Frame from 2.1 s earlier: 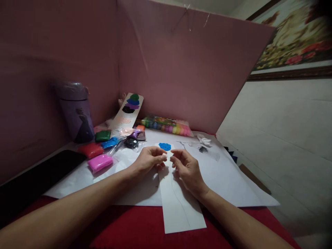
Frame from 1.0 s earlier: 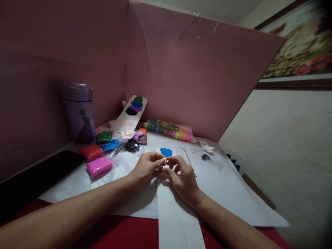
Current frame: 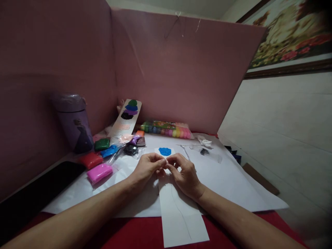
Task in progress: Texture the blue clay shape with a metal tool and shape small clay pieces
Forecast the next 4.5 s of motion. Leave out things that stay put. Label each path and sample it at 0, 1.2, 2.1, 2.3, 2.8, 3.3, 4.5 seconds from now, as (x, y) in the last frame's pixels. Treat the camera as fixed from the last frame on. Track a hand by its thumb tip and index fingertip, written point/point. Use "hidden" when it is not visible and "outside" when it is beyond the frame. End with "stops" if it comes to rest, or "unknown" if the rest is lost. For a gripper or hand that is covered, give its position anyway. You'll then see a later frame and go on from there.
right hand: (167, 163)/(167, 164) (168, 162)/(167, 164) (167, 165)/(166, 161) (167, 164)/(166, 163) (168, 165)/(167, 163) (168, 165)/(166, 164) (169, 166)/(168, 155)

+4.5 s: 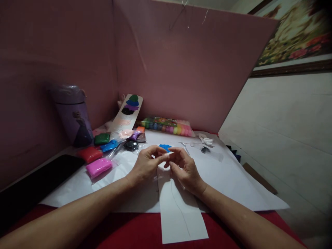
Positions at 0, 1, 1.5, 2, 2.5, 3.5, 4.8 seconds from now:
right hand: (170, 163)/(168, 151) (168, 161)/(167, 158) (168, 161)/(167, 160) (168, 160)/(168, 160) (172, 155)/(172, 155) (168, 160)/(168, 158) (169, 160)/(168, 157)

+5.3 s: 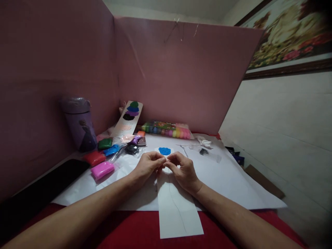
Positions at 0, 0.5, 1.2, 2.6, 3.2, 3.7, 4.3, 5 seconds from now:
small white clay piece: (166, 160) (165, 158) (174, 151) (170, 152) stops
left hand: (169, 157)/(167, 163) (169, 159)/(166, 157) (178, 149)/(177, 153) (173, 151)/(170, 151) (171, 150)/(169, 155) (173, 153)/(170, 156) (172, 154)/(169, 154) (172, 152)/(171, 153)
right hand: (166, 162)/(167, 161) (167, 160)/(167, 160) (173, 153)/(172, 153) (173, 155)/(173, 151) (170, 155)/(170, 155) (170, 156)/(170, 156) (171, 154)/(172, 156) (172, 154)/(171, 153)

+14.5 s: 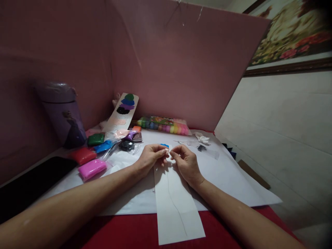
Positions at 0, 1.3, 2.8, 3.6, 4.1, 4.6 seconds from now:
small white clay piece: (168, 151) (169, 150) (170, 149) (173, 148) stops
right hand: (171, 151)/(172, 153) (171, 151)/(171, 150) (172, 150)/(172, 154) (174, 148)/(174, 154) (176, 147)/(176, 144) (176, 150)/(177, 145)

